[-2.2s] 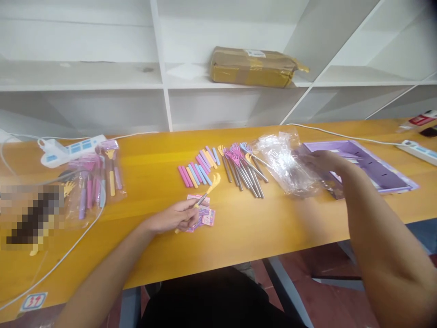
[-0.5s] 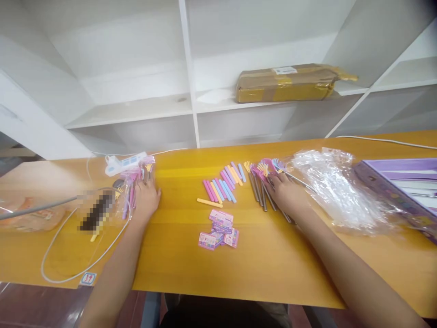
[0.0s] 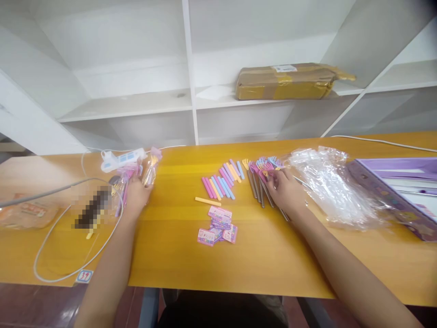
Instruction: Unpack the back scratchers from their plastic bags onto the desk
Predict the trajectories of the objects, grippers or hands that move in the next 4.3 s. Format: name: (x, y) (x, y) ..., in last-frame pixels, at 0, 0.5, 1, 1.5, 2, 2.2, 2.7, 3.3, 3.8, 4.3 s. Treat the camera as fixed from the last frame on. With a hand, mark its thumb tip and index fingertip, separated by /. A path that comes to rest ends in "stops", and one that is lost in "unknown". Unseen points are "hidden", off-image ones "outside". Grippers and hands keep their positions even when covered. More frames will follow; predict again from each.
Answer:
yellow back scratcher with metal shaft: (149, 172) (135, 167) (204, 228) (198, 237) (197, 238) (197, 237) (193, 232) (207, 229) (212, 233) (215, 224)
yellow handle grip: hidden hidden (176, 252) (168, 255) (166, 255) (167, 253) (167, 253) (182, 251) (186, 256) (190, 253)
clear plastic bag: (150, 170) (136, 166) (202, 229) (196, 238) (196, 239) (197, 238) (200, 228) (216, 222) (268, 194) (330, 167)
small pink label card: hidden hidden (233, 199) (223, 211) (224, 215) (223, 214) (231, 205) hidden hidden hidden
left hand: (147, 184)/(140, 177) (140, 180)/(135, 177) (203, 234)/(207, 230) (214, 235)/(220, 222) (213, 240)/(221, 223) (213, 238)/(220, 220) (206, 228)/(215, 226) (208, 240)/(210, 244) (212, 249)/(216, 248) (211, 240)/(222, 234)
right hand: (270, 178)/(268, 173) (259, 182)/(254, 179) (223, 205)/(225, 203) (229, 205)/(224, 199) (234, 211)/(232, 207) (236, 212)/(229, 211) (241, 195)/(240, 200) (247, 183)/(238, 191) (300, 163)/(300, 169) (339, 139)/(336, 138)

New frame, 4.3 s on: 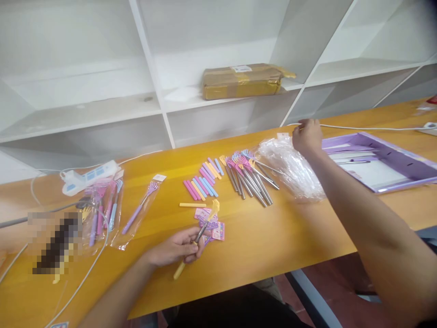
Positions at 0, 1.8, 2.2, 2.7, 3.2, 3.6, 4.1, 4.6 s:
yellow back scratcher with metal shaft: (202, 231) (304, 152) (266, 170) (270, 173) (277, 178) stops
yellow handle grip: (182, 267) (181, 200) (186, 189) stops
purple back scratcher with metal shaft: (144, 200) (144, 200) (144, 200) (142, 199) (186, 246) (184, 247) (182, 245) (181, 250)
purple handle grip: (130, 221) (130, 221) (130, 221) (144, 244) (161, 272) (159, 273) (158, 270) (165, 276)
clear plastic bag: (139, 210) (139, 210) (139, 210) (139, 202) (184, 247) (182, 247) (180, 247) (174, 260)
small pink label card: hidden hidden hidden hidden (210, 221) (209, 221) (220, 197) hidden
left hand: (200, 247)/(211, 237) (182, 205)/(174, 191) (183, 197)/(181, 187) (152, 197)/(151, 192) (202, 232)/(204, 213) (200, 230)/(203, 215) (196, 227)/(200, 218) (198, 226)/(199, 229)
right hand: (293, 130)/(290, 129) (289, 146)/(301, 150) (250, 167)/(254, 167) (248, 167)/(251, 169) (206, 216)/(209, 209) (214, 215)/(207, 216) (224, 192)/(225, 197) (203, 222)/(201, 224)

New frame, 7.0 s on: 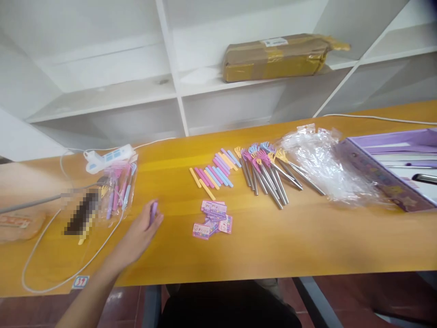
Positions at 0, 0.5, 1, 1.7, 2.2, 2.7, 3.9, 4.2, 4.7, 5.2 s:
purple handle grip: (154, 211) (194, 185) stops
blue back scratcher with metal shaft: (131, 179) (131, 179) (131, 179) (131, 179) (131, 179) (136, 184) (186, 235) (187, 240) (187, 237) (184, 236)
blue handle grip: (126, 196) (126, 196) (126, 196) (126, 196) (126, 196) hidden (165, 256) (161, 261) stops
clear plastic bag: (130, 185) (130, 185) (130, 185) (130, 185) (130, 185) (136, 182) (181, 241) (180, 246) (182, 242) (179, 241)
small pink label card: hidden hidden hidden hidden hidden hidden (215, 214) (217, 211) (214, 210) (240, 180)
left hand: (163, 214)/(162, 205) (189, 214)/(194, 201) (88, 208)/(80, 208) (91, 205)/(79, 211) (160, 199)/(159, 204) (151, 185)/(140, 179) (205, 225)/(210, 208) (206, 234)/(211, 208) (205, 230)/(210, 206) (202, 228)/(210, 211)

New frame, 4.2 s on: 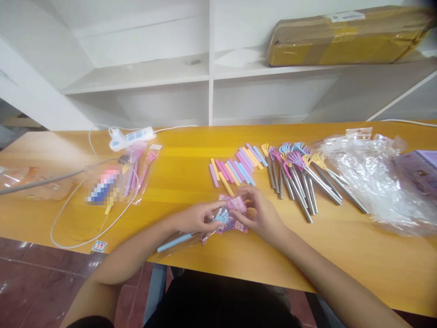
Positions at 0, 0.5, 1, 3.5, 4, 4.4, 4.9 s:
blue back scratcher with metal shaft: (203, 229) (204, 226) (201, 225) (271, 245) (295, 210) (307, 192) (318, 176)
blue handle grip: (174, 242) (174, 241) (173, 240) (225, 234) (198, 183) (192, 179) (209, 186)
small pink label card: (236, 206) (234, 204) (270, 177) (241, 193) stops
left hand: (223, 226)/(230, 201) (223, 222)/(229, 199) (221, 220)/(229, 204) (235, 238)/(223, 234) (198, 181)/(193, 190) (196, 182)/(191, 167) (182, 176)/(184, 165)
right hand: (231, 210)/(236, 192) (244, 202)/(238, 198) (273, 178)/(269, 185) (237, 226)/(251, 248) unknown

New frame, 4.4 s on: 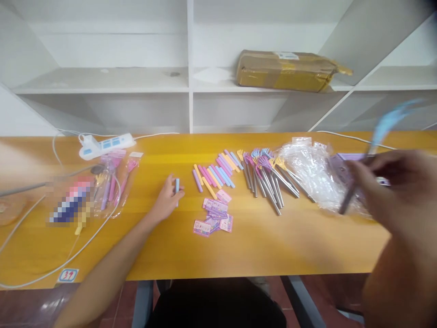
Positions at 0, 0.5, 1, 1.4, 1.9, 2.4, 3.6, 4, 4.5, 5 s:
blue back scratcher with metal shaft: (276, 191) (283, 177) hidden hidden hidden hidden hidden hidden hidden hidden
blue handle grip: (178, 186) (196, 192) stops
pink back scratcher with metal shaft: (128, 175) (128, 175) (133, 177) (177, 208) (187, 228) (188, 225) (185, 225) (211, 220) (225, 220) (215, 229)
pink handle grip: (122, 190) (122, 190) (138, 210) (154, 230) (165, 240) (163, 243) (164, 242) (199, 241) (205, 236) (189, 246)
clear plastic bag: (126, 183) (126, 183) (132, 178) (179, 206) (188, 226) (188, 225) (188, 222) (225, 201) (246, 195) (364, 178)
left hand: (182, 189)/(176, 175) (167, 183)/(168, 172) (135, 177)/(125, 169) (191, 199)/(194, 194) (208, 228)/(214, 211) (207, 224)/(209, 205) (204, 219)/(204, 221) (211, 236)/(210, 240) (215, 244)/(207, 246) (213, 241)/(209, 248)

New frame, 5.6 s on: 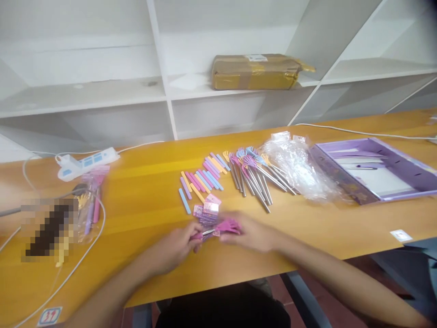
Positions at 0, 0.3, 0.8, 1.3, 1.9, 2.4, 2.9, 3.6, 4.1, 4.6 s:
pink back scratcher with metal shaft: (212, 231) (240, 250) (298, 206) (363, 156) (270, 179) hidden hidden (282, 194) stops
pink handle grip: (194, 239) (208, 250) (169, 245) (176, 198) stops
pink back scratcher in clear bag: (98, 200) (98, 200) (98, 200) (98, 200) (98, 200) (97, 193) (124, 202) (180, 221) (186, 233) (184, 235)
left hand: (202, 240)/(204, 241) (209, 256)/(208, 259) (168, 247)/(163, 262) (175, 199)/(167, 186) (153, 193)/(157, 189) (109, 194)/(92, 187) unknown
right hand: (224, 231)/(228, 230) (216, 245)/(231, 263) unknown

